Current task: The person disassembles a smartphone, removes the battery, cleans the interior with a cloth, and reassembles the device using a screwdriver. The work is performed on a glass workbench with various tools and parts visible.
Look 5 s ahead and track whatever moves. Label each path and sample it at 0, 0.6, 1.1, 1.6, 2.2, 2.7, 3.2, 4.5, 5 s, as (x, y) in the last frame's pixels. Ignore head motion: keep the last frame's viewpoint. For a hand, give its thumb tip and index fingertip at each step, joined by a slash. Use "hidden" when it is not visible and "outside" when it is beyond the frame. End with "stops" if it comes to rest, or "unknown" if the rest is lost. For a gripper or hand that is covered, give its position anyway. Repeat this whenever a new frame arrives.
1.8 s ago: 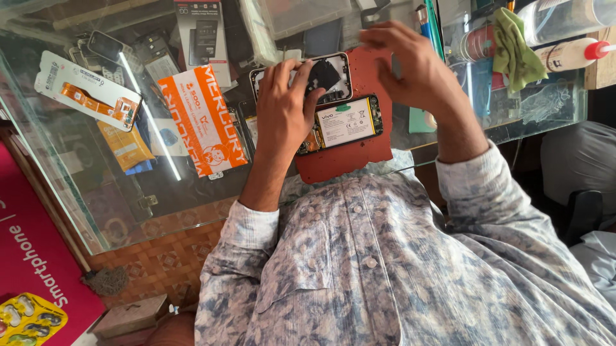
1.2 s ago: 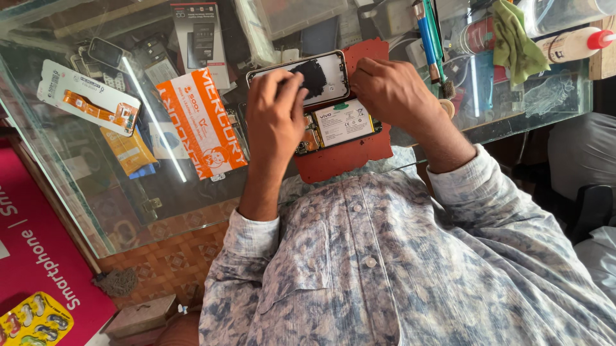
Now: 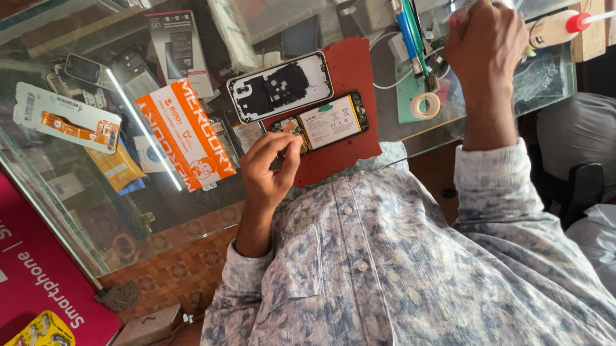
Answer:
orange precision screwdriver: hidden hidden (335, 92) (314, 102) (370, 124) (371, 133) hidden (370, 114) (370, 115)
green cleaning cloth: (525, 48) (447, 40) (476, 60) stops
left hand: (295, 142)/(295, 139) (292, 148)/(288, 142) (269, 136)/(263, 134) (275, 131)/(269, 130) (340, 124)/(335, 122) (340, 124)/(337, 122) (338, 133)/(335, 123) stops
right hand: (467, 22)/(471, 22) (466, 7)/outside (330, 97)/(328, 88) (312, 107)/(315, 99) (362, 134)/(357, 116) (365, 126)/(359, 106) (367, 128)/(357, 110) (365, 125)/(363, 112) (360, 125)/(359, 111)

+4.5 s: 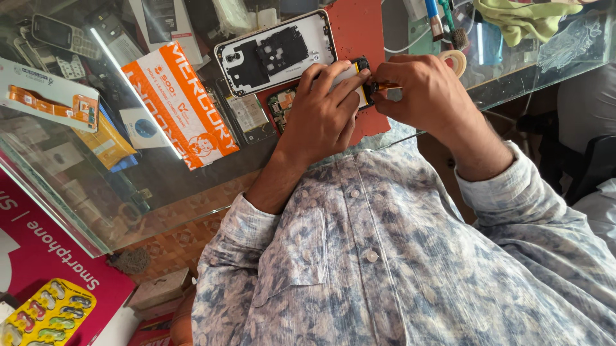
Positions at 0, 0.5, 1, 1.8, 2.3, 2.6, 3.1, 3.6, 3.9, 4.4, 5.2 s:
orange precision screwdriver: (387, 86) (387, 88) (389, 81) (397, 64) (383, 45) (436, 27) (409, 148) (399, 162) (400, 126) (396, 103) (395, 100)
opened smartphone with exposed battery: (321, 95) (321, 96) (321, 91) (321, 93) (325, 91) (325, 89) (314, 108) (314, 108) (314, 108) (318, 104) (318, 99)
left hand: (351, 107)/(349, 96) (353, 105)/(351, 96) (351, 104)/(347, 100) (349, 103)/(348, 97) (355, 102)/(348, 105) (348, 109)/(348, 105) (349, 150)/(342, 147) (356, 150)/(350, 146) (367, 118)/(363, 115) (358, 101)/(365, 98) (373, 115)/(361, 82)
right hand: (380, 99)/(379, 84) (375, 100)/(374, 83) (376, 93)/(378, 77) (386, 73)/(384, 66) (373, 58)/(389, 49) (436, 36)/outside (398, 159)/(433, 154) (381, 164)/(417, 154) (390, 122)/(422, 127) (393, 108)/(418, 106) (381, 104)/(415, 98)

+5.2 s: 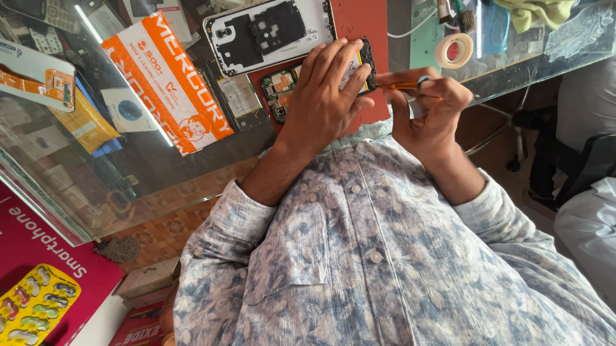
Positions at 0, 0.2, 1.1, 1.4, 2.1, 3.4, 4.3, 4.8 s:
orange precision screwdriver: (402, 86) (395, 87) (401, 86) (397, 88) (404, 87) (448, 53) (455, 56) (454, 58)
left hand: (376, 101)/(365, 65) (372, 94)/(366, 68) (370, 91)/(365, 61) (373, 90)/(366, 60) (372, 88)/(367, 65) (310, 24)/(311, 30) (304, 15)/(303, 23) (301, 15)/(295, 13)
right hand: (386, 90)/(426, 83) (380, 96)/(413, 86) (387, 88)/(421, 84) (380, 86)/(420, 85) (382, 82)/(422, 81) (430, 57)/(488, 44) (435, 60)/(496, 50) (436, 62)/(496, 54)

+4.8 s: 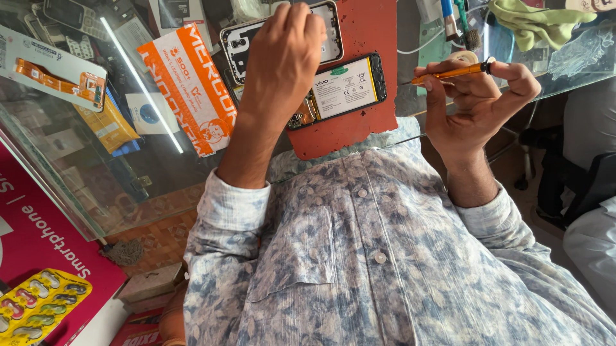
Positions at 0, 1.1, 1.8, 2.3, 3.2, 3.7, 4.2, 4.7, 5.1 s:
orange precision screwdriver: (452, 73) (431, 124) (404, 87) (402, 86) (402, 75) (401, 86) (404, 85) (403, 85) (399, 87)
left hand: (314, 31)/(309, 30) (375, 115)/(350, 101) (353, 90)/(366, 69) (370, 97)/(366, 70) (382, 102)/(363, 68) (375, 93)/(360, 67) (378, 98)/(366, 66) (375, 91)/(364, 61) (343, 76)/(337, 53)
right hand: (436, 77)/(490, 70) (405, 124)/(465, 132) (398, 90)/(424, 90) (381, 88)/(421, 86) (393, 84)/(424, 75) (389, 85)/(419, 84) (394, 86)/(424, 85) (384, 81)/(422, 81) (387, 94)/(412, 91)

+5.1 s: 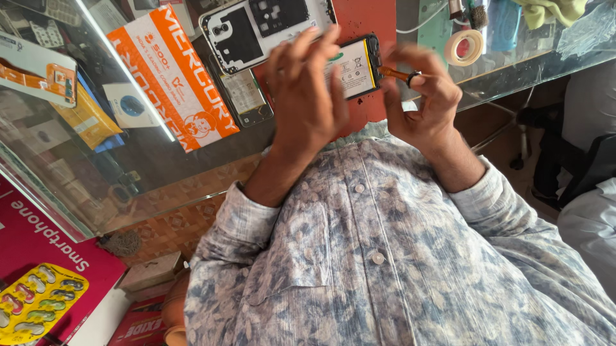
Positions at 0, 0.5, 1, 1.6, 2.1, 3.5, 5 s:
orange precision screwdriver: (398, 75) (447, 55) (440, 51) (351, 69) (285, 95) (276, 78) (299, 18)
black motherboard cover plate: (278, 14) (278, 14) (269, 12) (262, 117) (261, 112) (259, 114) (270, 105)
left hand: (337, 64)/(329, 38) (286, 33)/(280, 23) (263, 32)/(258, 12) (261, 106)/(262, 98) (266, 115)/(254, 87) (274, 126)/(261, 109) (295, 131)/(272, 100)
right hand: (386, 83)/(414, 81) (416, 58)/(490, 56) (420, 58)/(482, 56) (356, 84)/(358, 47) (291, 128)/(282, 91) (272, 91)/(264, 73) (309, 35)/(295, 33)

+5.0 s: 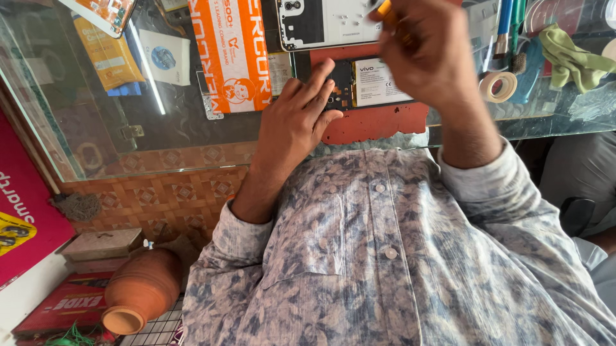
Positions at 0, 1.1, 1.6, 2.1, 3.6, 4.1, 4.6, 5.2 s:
orange precision screwdriver: (390, 13) (439, 130) (508, 128) (490, 144) (469, 57) (468, 52) (475, 53) (467, 55)
black motherboard cover plate: (338, 85) (354, 85) (354, 85) (354, 85) (354, 85) (354, 85) (354, 85) hidden
opened smartphone with exposed battery: (371, 83) (384, 81) stops
left hand: (342, 118)/(330, 84) (355, 39)/(346, 36) (415, 109)/(391, 89) (421, 121)/(393, 115) (373, 32)/(398, 6) (358, 17)/(357, 9) (358, 11)/(353, 13) (404, 78)/(397, 72)
right hand: (393, 32)/(380, 26) (420, 132)/(464, 122) (474, 122)/(552, 138) (454, 137)/(527, 160) (457, 66)/(502, 55) (445, 61)/(477, 50) (445, 50)/(508, 35) (454, 53)/(497, 43)

